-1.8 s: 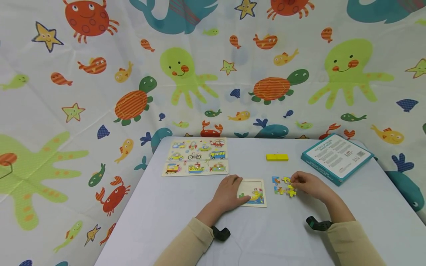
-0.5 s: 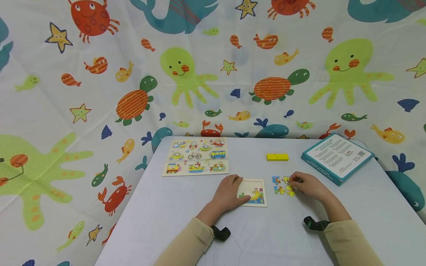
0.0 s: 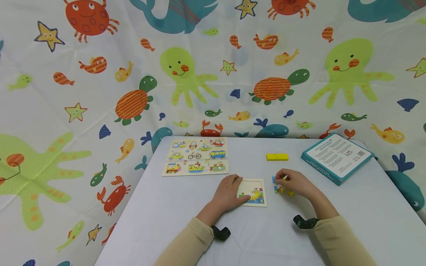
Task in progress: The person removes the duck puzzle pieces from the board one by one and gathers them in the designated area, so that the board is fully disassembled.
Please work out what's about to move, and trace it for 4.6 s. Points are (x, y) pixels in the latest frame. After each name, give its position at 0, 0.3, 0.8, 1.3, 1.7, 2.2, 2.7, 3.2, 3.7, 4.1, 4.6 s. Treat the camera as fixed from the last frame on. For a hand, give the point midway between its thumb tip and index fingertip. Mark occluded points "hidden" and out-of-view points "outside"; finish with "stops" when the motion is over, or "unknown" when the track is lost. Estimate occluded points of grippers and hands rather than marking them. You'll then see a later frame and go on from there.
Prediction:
yellow and pink puzzle piece: (258, 192) (258, 192) (258, 192) (257, 192) (257, 192) (257, 192) (259, 189) (279, 184) (299, 187) (304, 191) (304, 192)
right hand: (272, 181) (261, 184) (252, 188) (252, 193) (253, 193) (253, 189) (257, 184) (275, 179) (295, 183) (301, 187) (301, 188)

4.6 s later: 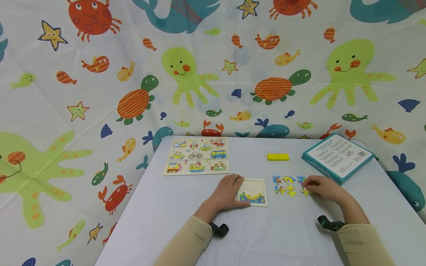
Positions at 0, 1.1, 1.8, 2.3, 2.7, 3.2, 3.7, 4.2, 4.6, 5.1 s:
blue and green corner puzzle piece: (244, 197) (244, 197) (244, 197) (241, 197) (241, 197) (242, 197) (247, 194) (266, 190) (275, 196) (280, 202)
right hand: (302, 188) (260, 183) (240, 192) (240, 196) (240, 196) (241, 194) (244, 189) (263, 185) (273, 192) (277, 198)

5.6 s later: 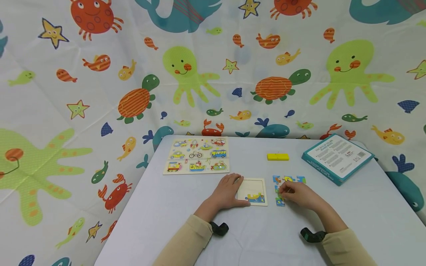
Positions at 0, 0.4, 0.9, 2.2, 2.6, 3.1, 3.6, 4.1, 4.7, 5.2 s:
yellow and blue edge puzzle piece: (252, 199) (252, 199) (252, 199) (251, 199) (251, 200) (252, 199) (252, 197) (266, 191) (290, 195) (296, 201)
right hand: (277, 195) (266, 189) (249, 191) (245, 198) (246, 196) (246, 196) (248, 193) (261, 187) (285, 190) (290, 198)

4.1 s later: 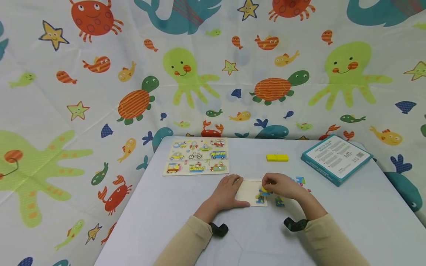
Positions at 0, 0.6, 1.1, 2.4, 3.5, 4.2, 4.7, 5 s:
yellow and blue edge puzzle piece: (265, 191) (289, 195) (295, 201) stops
right hand: (261, 188) (284, 191) (289, 198) (272, 189) (254, 195) stops

